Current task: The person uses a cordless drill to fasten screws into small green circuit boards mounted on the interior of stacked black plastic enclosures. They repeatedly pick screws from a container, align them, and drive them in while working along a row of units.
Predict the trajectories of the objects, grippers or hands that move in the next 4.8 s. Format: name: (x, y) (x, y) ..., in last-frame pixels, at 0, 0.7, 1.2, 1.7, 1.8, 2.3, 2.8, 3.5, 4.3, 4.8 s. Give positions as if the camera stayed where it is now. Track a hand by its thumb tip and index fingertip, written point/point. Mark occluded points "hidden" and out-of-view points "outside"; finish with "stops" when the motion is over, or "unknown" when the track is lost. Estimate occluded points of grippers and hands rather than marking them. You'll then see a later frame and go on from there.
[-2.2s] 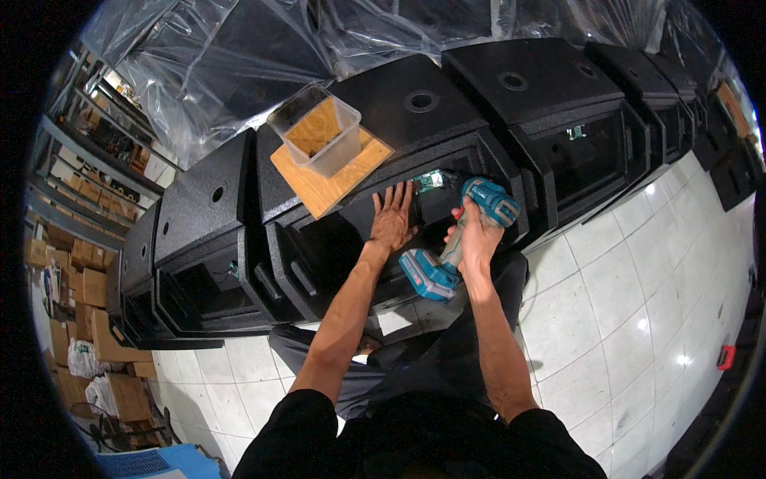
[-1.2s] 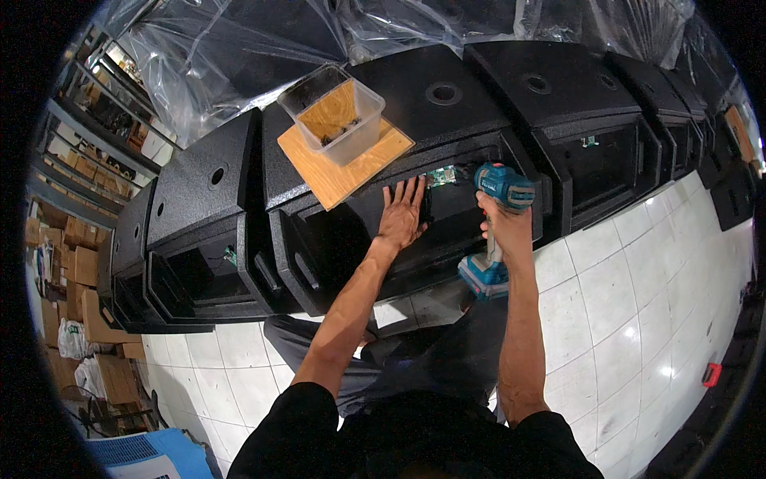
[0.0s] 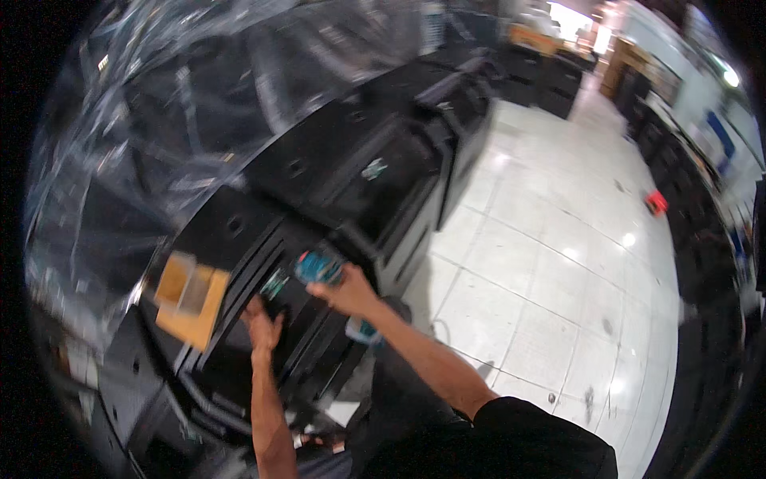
teal cordless drill: (332, 285) (432, 348) (433, 363) (433, 380) (432, 386) (418, 411) (407, 437) (390, 468) outside outside
clear plastic screw tub on wooden base: (188, 295) (188, 295) (188, 295) (188, 295) (193, 282) (188, 277) (117, 377) (122, 394) (126, 376) (128, 365)
left hand: (281, 315)/(260, 292) (288, 302)/(265, 280) (268, 337)/(258, 320) (163, 275)/(159, 270) (174, 269)/(167, 266) (170, 269)/(161, 267) (100, 364)/(93, 361) (110, 380)/(106, 376) (122, 367)/(118, 357) (124, 353)/(121, 342)
right hand: (315, 286)/(324, 277) (420, 356)/(414, 335) (417, 355)/(412, 356) (427, 365)/(420, 373) (426, 371)/(419, 379) (414, 397)/(407, 404) (400, 422)/(396, 430) (383, 456)/(382, 460) outside outside

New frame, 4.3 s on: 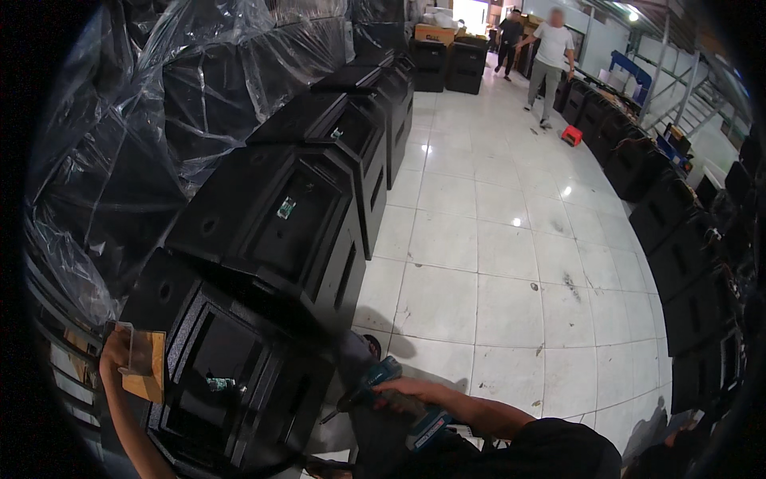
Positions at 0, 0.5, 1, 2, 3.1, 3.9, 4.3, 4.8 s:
teal cordless drill: (389, 393) (397, 382) (399, 379) (396, 381) (394, 379) (397, 381) (408, 382) (407, 378)
left hand: (134, 354)/(130, 344) (133, 350)/(130, 339) (136, 351)/(133, 339) (137, 354)/(131, 345) (136, 347)/(128, 329) (134, 342)/(133, 330) (139, 345)/(139, 331) (153, 365)/(144, 345)
right hand: (376, 387)/(374, 396) (384, 379)/(381, 389) (385, 378)/(382, 388) (383, 378)/(379, 387) (382, 378)/(379, 386) (384, 377)/(378, 383) (391, 374)/(386, 384) (395, 368)/(393, 375)

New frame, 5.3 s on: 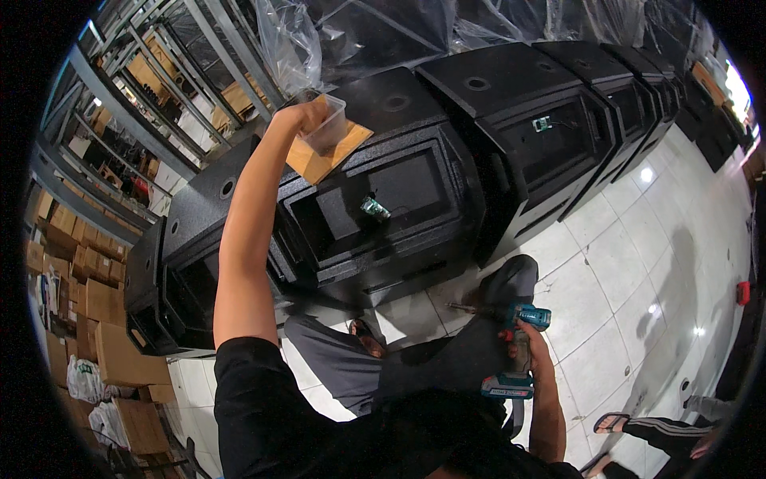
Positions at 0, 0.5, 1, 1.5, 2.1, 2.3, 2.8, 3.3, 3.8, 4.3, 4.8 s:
teal cordless drill: (519, 335) (519, 336) (518, 334) (518, 334) (506, 344) (499, 346) (494, 347) (495, 350) (517, 338) (530, 330) (500, 276)
small green circuit board: (376, 208) (376, 208) (376, 208) (376, 208) (376, 208) (376, 208) (376, 208) (376, 208) (371, 204) (380, 213) (404, 179)
small dark screw: hidden hidden hidden (295, 136) (372, 292) (369, 298) (374, 301) (382, 298) (422, 264) (448, 252) (435, 191)
left hand: (318, 139)/(323, 128) (324, 136)/(330, 126) (317, 128)/(324, 122) (287, 130)/(294, 124) (362, 291)/(373, 297) (357, 297)/(366, 297) (363, 300)/(372, 300) (374, 294)/(383, 296) (383, 220)/(383, 214) (375, 212)/(377, 204) (395, 185)/(393, 180)
right hand: (522, 320)/(513, 323) (522, 321)/(512, 325) (522, 320)/(512, 322) (521, 321)/(511, 326) (517, 347)/(493, 338) (502, 352)/(484, 337) (496, 352)/(481, 337) (495, 355)/(481, 340) (521, 339)/(506, 328) (533, 332)/(516, 325) (504, 271)/(489, 269)

